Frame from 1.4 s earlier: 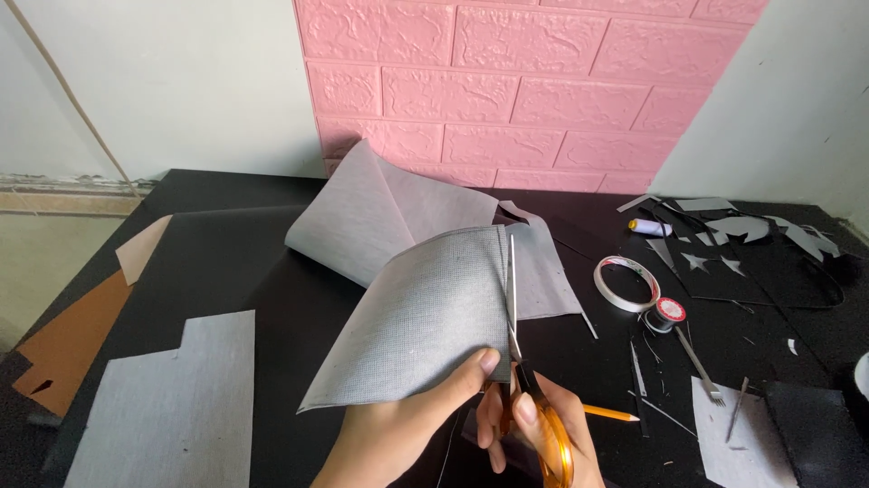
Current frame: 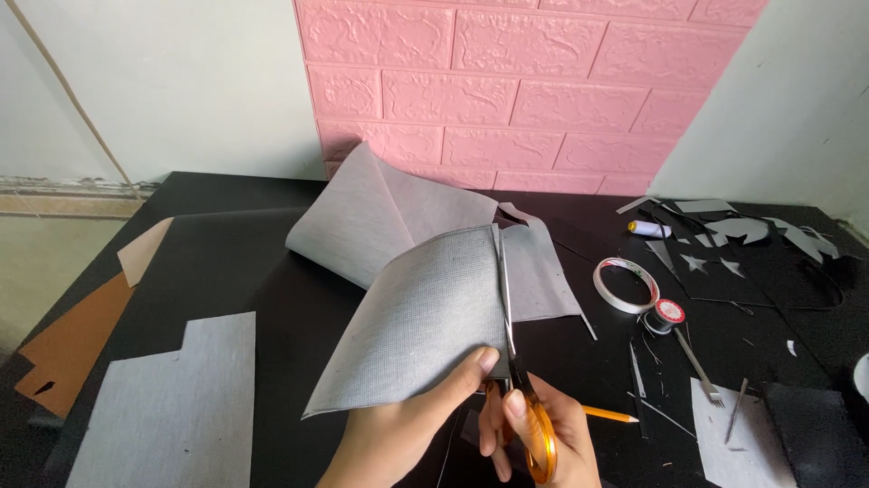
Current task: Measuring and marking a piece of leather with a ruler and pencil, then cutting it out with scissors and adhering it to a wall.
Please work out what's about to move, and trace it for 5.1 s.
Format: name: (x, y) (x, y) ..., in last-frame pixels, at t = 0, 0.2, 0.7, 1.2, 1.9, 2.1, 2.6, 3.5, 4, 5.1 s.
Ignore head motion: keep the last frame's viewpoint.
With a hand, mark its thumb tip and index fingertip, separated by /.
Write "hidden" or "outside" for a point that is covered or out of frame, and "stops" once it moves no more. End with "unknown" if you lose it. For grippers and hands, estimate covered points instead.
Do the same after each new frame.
orange-handled scissors: (515, 366) (515, 367) (515, 367) (512, 363) (508, 361) (512, 362) (516, 359) (517, 355) (516, 352) (517, 348)
left hand: (493, 363)/(462, 400) (493, 364)/(467, 396) (493, 361)/(434, 402) (489, 362)/(433, 405) (489, 359)/(452, 401) (489, 360)/(429, 399) (493, 364)/(438, 395) (493, 360)/(461, 381) (493, 367)/(455, 398) (495, 362)/(477, 409)
right hand: (508, 395)/(496, 429) (508, 394)/(492, 432) (510, 392)/(499, 430) (503, 391)/(491, 428) (499, 387)/(497, 427) (506, 388)/(499, 426) (510, 382)/(502, 429) (511, 378)/(497, 414) (509, 373)/(503, 421) (510, 368)/(498, 403)

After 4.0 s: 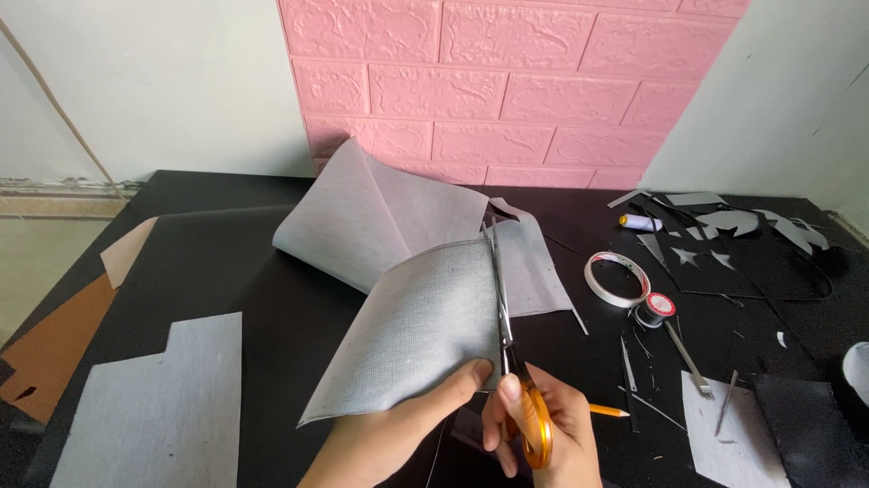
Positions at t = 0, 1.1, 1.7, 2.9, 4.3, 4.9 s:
black leather rectangle with grey backing: (414, 332) (417, 335) (417, 334) (434, 329) (400, 334) (401, 334)
orange-handled scissors: (509, 354) (511, 349) (508, 344) (590, 304) (497, 341) (498, 342)
left hand: (486, 370)/(448, 402) (488, 365)/(470, 413) (486, 365)/(475, 416) (479, 409)/(459, 335) (364, 293)/(381, 279) (355, 286)/(368, 292)
right hand: (502, 375)/(497, 424) (503, 370)/(492, 405) (501, 371)/(491, 407) (541, 329)/(534, 324) (471, 380)/(492, 409) (472, 379)/(497, 408)

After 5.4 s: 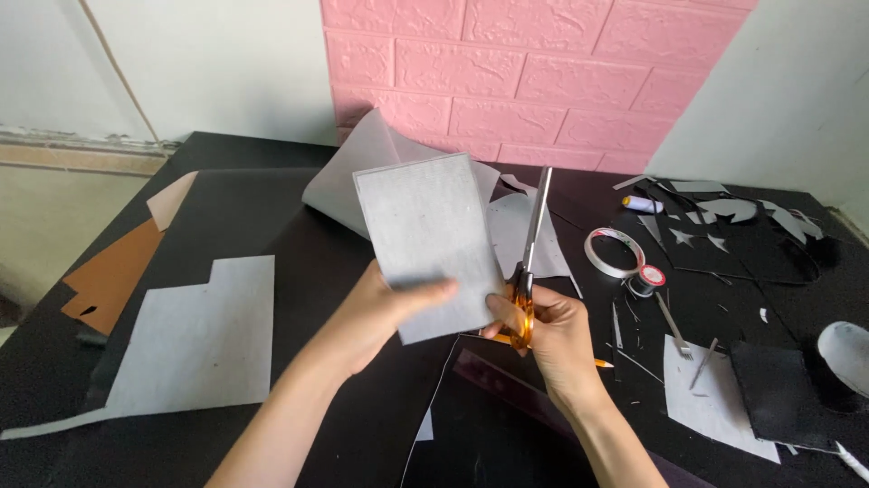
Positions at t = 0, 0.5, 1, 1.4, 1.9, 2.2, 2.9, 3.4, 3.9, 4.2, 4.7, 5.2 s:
black leather rectangle with grey backing: (430, 247) (397, 244) (394, 244) (395, 246) (395, 246) (407, 246) (404, 246) (403, 246) (403, 249) (403, 249) (403, 249) (410, 253)
orange-handled scissors: (525, 271) (510, 274) (465, 301) (465, 300) (463, 301) (470, 298) (477, 299) stops
left hand: (460, 291)/(455, 247) (438, 251)/(418, 231) (419, 248)/(407, 239) (421, 250)/(411, 247) (417, 246)/(414, 251) (426, 247)/(423, 274) (442, 256)/(437, 296) (440, 259)/(438, 278) (439, 261)/(439, 268) (441, 260)/(438, 261) (441, 262)/(439, 259) (446, 266)/(442, 258)
right hand: (490, 299)/(491, 312) (503, 291)/(473, 314) (460, 316)/(432, 340) (461, 318)/(434, 344) (458, 318)/(438, 348) (466, 316)/(442, 345) (476, 316)/(444, 347) (472, 315)/(449, 345) (471, 316)/(449, 349) (469, 316)/(451, 351) stops

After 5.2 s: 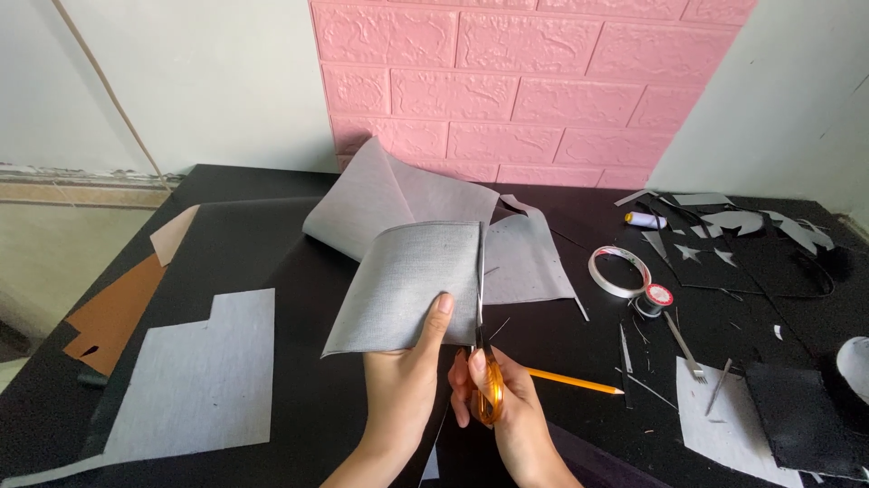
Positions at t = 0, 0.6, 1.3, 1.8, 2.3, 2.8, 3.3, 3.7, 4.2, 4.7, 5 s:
black leather rectangle with grey backing: (409, 287) (412, 289) (409, 287) (412, 289) (414, 290) (413, 290) (419, 291) (455, 303) (463, 344) (476, 346) (480, 335)
orange-handled scissors: (481, 328) (486, 323) (484, 321) (486, 318) (492, 313) (491, 313) (493, 312) (573, 272) (539, 286) (554, 280) (564, 277)
left hand: (445, 301)/(442, 291) (451, 302)/(451, 300) (451, 303)/(452, 301) (455, 308)/(455, 299) (456, 306)/(458, 303) (457, 308)/(456, 301) (459, 306)/(459, 300) (478, 342)/(478, 315) (474, 343)/(437, 352) (460, 335)/(469, 326) (444, 327)/(463, 333)
right hand: (474, 355)/(461, 385) (481, 344)/(464, 381) (477, 342)/(470, 383) (481, 342)/(472, 381) (489, 334)/(480, 380) (486, 338)/(480, 381) (484, 336)/(480, 378) (567, 291)/(524, 297) (506, 330)/(520, 348) (518, 324)/(516, 321) (530, 301)/(520, 314)

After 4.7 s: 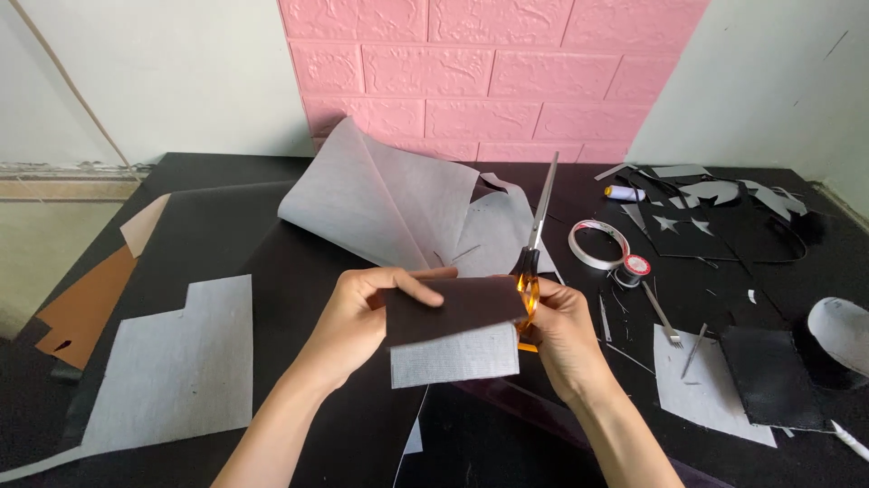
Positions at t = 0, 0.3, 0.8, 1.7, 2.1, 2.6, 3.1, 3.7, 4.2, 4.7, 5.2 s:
black leather rectangle with grey backing: (455, 320) (458, 310) (451, 277) (417, 237) (418, 239) (418, 240) (359, 212) (345, 213) (345, 209) (361, 221) (347, 238)
orange-handled scissors: (531, 252) (540, 249) (541, 247) (514, 262) (518, 260) (504, 269) (504, 270) (456, 307) (457, 302) (470, 289) (475, 279)
left hand: (436, 309)/(445, 299) (421, 302)/(440, 307) (394, 285)/(442, 265) (368, 237)/(357, 283) (335, 227)/(394, 212) (421, 267)/(414, 234) (370, 238)/(362, 216) (348, 226)/(339, 207) (354, 228)/(347, 208) (383, 244)/(345, 287) (373, 242)/(369, 222)
right hand: (497, 297)/(495, 295) (507, 274)/(498, 287) (527, 260)/(505, 288) (482, 306)/(481, 295) (485, 305)/(483, 293) (471, 312)/(472, 310) (498, 287)/(481, 328) (462, 335)/(437, 355) (463, 329)/(443, 355) (476, 313)/(449, 340) (452, 305)/(427, 306)

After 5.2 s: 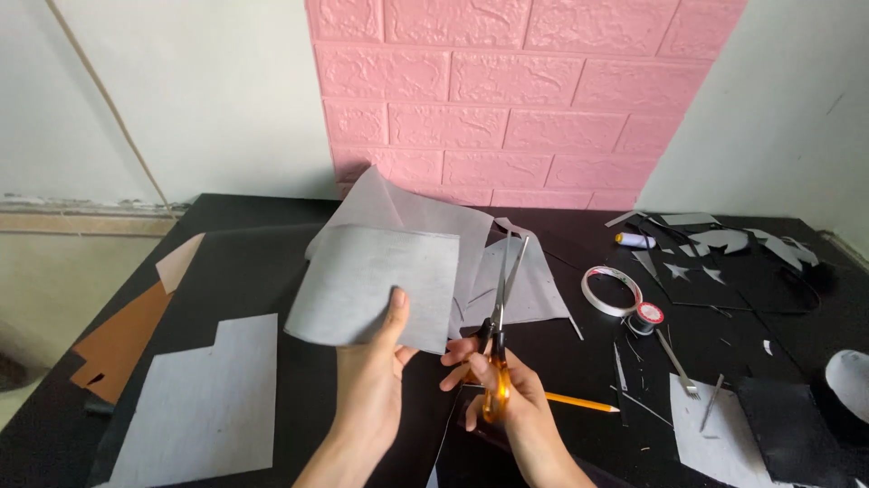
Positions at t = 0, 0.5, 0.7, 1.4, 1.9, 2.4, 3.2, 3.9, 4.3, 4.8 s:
black leather rectangle with grey backing: (377, 289) (406, 302) (431, 295) (458, 425) outside outside outside outside outside outside
orange-handled scissors: (496, 329) (556, 324) (569, 317) (668, 428) (680, 474) outside stops
dark purple translucent ruler: (587, 472) (587, 472) (587, 472) (587, 472) (587, 472) outside outside outside stops
left hand: (403, 295)/(397, 272) (444, 320)/(450, 323) (437, 308)/(413, 274) (408, 425)/(397, 343) outside outside outside outside outside outside
right hand: (474, 355)/(449, 354) (484, 349)/(486, 352) (498, 341)/(500, 342) (589, 442)/(584, 447) (669, 482)/(681, 460) outside outside outside outside outside

